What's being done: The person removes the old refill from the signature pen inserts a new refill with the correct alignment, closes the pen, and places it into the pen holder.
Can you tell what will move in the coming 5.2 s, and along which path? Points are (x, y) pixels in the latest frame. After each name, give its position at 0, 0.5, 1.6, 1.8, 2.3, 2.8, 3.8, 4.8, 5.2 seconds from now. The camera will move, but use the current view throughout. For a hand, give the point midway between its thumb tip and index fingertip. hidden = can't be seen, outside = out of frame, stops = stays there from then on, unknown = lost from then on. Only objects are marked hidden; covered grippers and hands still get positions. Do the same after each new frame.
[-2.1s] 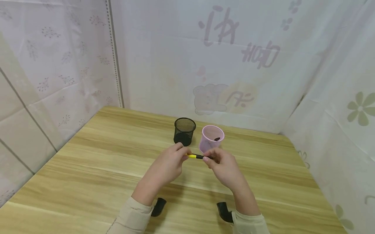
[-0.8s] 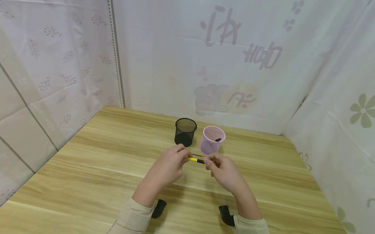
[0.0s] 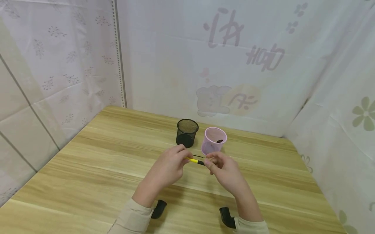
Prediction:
yellow and black pen: (195, 161) (194, 160) (198, 173) (198, 178) (207, 159) (222, 133) (227, 142) stops
yellow and black pen: (220, 141) (220, 141) (220, 141) (220, 141) (220, 141) (220, 141) (220, 141) (214, 132) (196, 136)
black pen grip and tip section: hidden hidden hidden hidden hidden hidden hidden (229, 135) (207, 150)
left hand: (197, 160) (197, 159) (199, 161) (198, 161) (197, 159) (196, 159) (196, 161) (205, 163) (209, 148)
right hand: (211, 160) (212, 160) (217, 158) (218, 158) (227, 147) (239, 129) (226, 141) (233, 133) (212, 153)

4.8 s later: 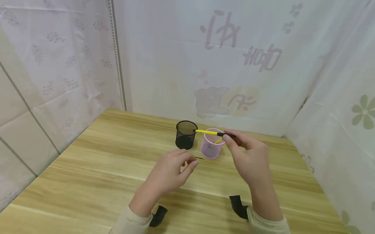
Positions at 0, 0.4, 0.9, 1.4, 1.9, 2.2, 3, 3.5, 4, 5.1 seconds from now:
yellow and black pen: (211, 133) (193, 137) (193, 143) (204, 150) (209, 162) (212, 164) (201, 161) (201, 158) (200, 158) (195, 163)
black pen grip and tip section: (226, 135) (205, 151) (197, 163) (200, 169) (204, 175) (205, 178) (212, 169) (216, 163) (217, 163) (212, 166)
left hand: (203, 164) (206, 149) (203, 152) (209, 160) (213, 168) (213, 165) (205, 158) (195, 154) (193, 157) (186, 164)
right hand: (230, 134) (210, 154) (204, 164) (213, 159) (216, 160) (217, 160) (210, 166) (224, 166) (229, 167) (223, 168)

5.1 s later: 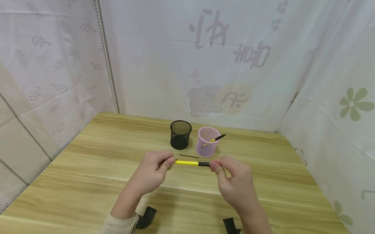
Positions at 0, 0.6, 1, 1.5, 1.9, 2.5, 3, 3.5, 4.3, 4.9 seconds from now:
yellow and black pen: (188, 162) (199, 161) (199, 166) (190, 164) (192, 166) (190, 165) (189, 167) (189, 167) (188, 170) (186, 168)
black pen grip and tip section: (205, 164) (212, 159) (212, 163) (206, 163) (206, 167) (206, 168) (205, 172) (199, 169) (197, 172) (210, 175)
left hand: (180, 164) (199, 162) (198, 171) (188, 168) (194, 165) (194, 165) (194, 167) (191, 166) (193, 172) (190, 168)
right hand: (216, 167) (224, 158) (223, 165) (209, 166) (215, 168) (210, 169) (213, 170) (207, 170) (203, 175) (205, 175)

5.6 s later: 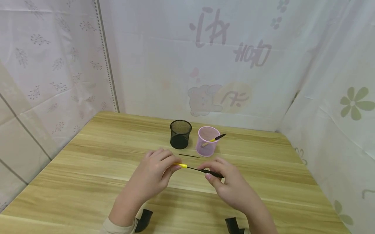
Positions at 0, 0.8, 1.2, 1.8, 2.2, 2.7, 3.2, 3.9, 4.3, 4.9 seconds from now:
yellow and black pen: (182, 166) (177, 162) (178, 163) (169, 160) (169, 160) (173, 162) (176, 162) (168, 155) (168, 155) (173, 165)
black pen grip and tip section: (213, 174) (216, 172) (215, 172) (218, 169) (218, 170) (219, 170) (219, 172) (222, 171) (225, 170) (222, 170)
thin pen refill: (195, 168) (193, 166) (193, 166) (195, 163) (195, 164) (197, 167) stops
left hand: (188, 166) (184, 162) (184, 162) (178, 161) (178, 162) (180, 163) (183, 162) (177, 156) (177, 155) (178, 166)
right hand: (208, 173) (209, 170) (209, 169) (212, 167) (212, 168) (213, 170) (212, 171) (216, 169) stops

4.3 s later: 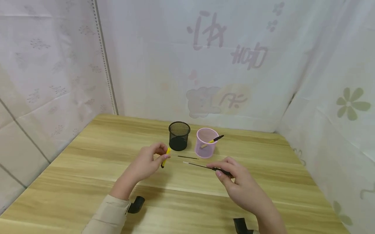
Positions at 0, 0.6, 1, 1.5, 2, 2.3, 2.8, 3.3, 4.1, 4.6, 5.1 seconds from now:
yellow and black pen: (166, 157) (172, 167) (172, 169) (172, 170) (151, 164) stops
black pen grip and tip section: (223, 171) (220, 171) (219, 170) (219, 172) (216, 173) (216, 176) (218, 174) (218, 174) (216, 175) stops
thin pen refill: (199, 166) (195, 165) (193, 165) (195, 167) (195, 168) (197, 173) (196, 170) (185, 171) (169, 190) stops
left hand: (176, 156) (177, 167) (179, 170) (179, 169) (206, 161) (212, 174) (202, 171) (189, 171) (202, 168) (199, 171) (199, 171)
right hand: (217, 170) (215, 170) (213, 170) (214, 171) (211, 173) (211, 175) (213, 174) (213, 173) (210, 174) stops

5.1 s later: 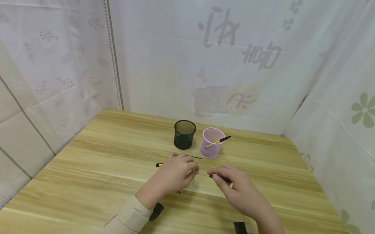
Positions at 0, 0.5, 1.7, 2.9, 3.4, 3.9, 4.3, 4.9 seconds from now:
black pen grip and tip section: (220, 177) (219, 178) (216, 180) (225, 169) (225, 166) (219, 166) stops
left hand: (204, 172) (204, 173) (203, 177) (194, 169) (188, 168) stops
right hand: (215, 176) (214, 177) (212, 179) (221, 165) (222, 163) stops

